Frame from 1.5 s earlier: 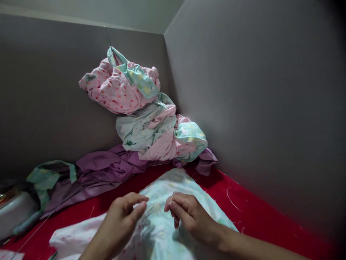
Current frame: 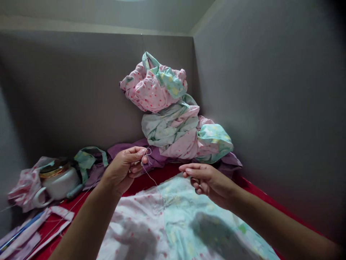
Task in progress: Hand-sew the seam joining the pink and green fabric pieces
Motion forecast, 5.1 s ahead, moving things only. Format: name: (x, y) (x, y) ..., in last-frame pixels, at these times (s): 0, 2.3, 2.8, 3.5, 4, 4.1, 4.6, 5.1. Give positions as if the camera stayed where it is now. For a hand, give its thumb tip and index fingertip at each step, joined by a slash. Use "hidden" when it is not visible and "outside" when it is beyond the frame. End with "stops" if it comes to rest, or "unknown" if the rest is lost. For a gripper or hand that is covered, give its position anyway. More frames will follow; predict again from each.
white sewing thread: (147, 160) (155, 164) (163, 171) (163, 171) (172, 150) (174, 150) (173, 171) (164, 180)
left hand: (148, 154)/(146, 154) (157, 165)/(153, 169) (162, 171)/(158, 176) (164, 172)/(163, 177) (153, 164)/(153, 173) (152, 166)/(153, 172) (155, 170)/(154, 177) (165, 176)/(163, 185)
right hand: (185, 174)/(180, 171) (191, 223)/(184, 217) (170, 169)/(164, 170) (171, 162)/(168, 166) (211, 127)/(213, 126) (220, 123)/(222, 122) (214, 126)/(214, 126) (163, 176)/(166, 184)

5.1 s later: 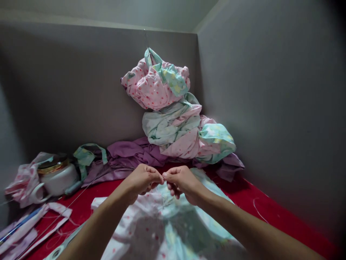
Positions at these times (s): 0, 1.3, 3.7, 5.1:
white sewing thread: (163, 178) (185, 151) (164, 176) (184, 151)
left hand: (165, 174)/(162, 184) (150, 169)/(150, 174) (158, 176)/(157, 182) (149, 172)/(147, 180)
right hand: (163, 175)/(165, 183) (235, 121)/(243, 122) unknown

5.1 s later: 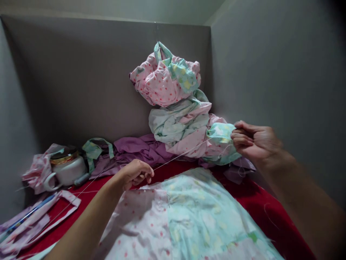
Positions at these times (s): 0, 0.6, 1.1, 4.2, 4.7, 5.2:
white sewing thread: (192, 149) (213, 140) (168, 177) (196, 165) (197, 157) (198, 145)
left hand: (154, 168)/(153, 177) (151, 166)/(151, 169) (164, 169)/(160, 179) outside unknown
right hand: (236, 127)/(245, 125) (283, 123)/(301, 113) (186, 155)/(186, 158) unknown

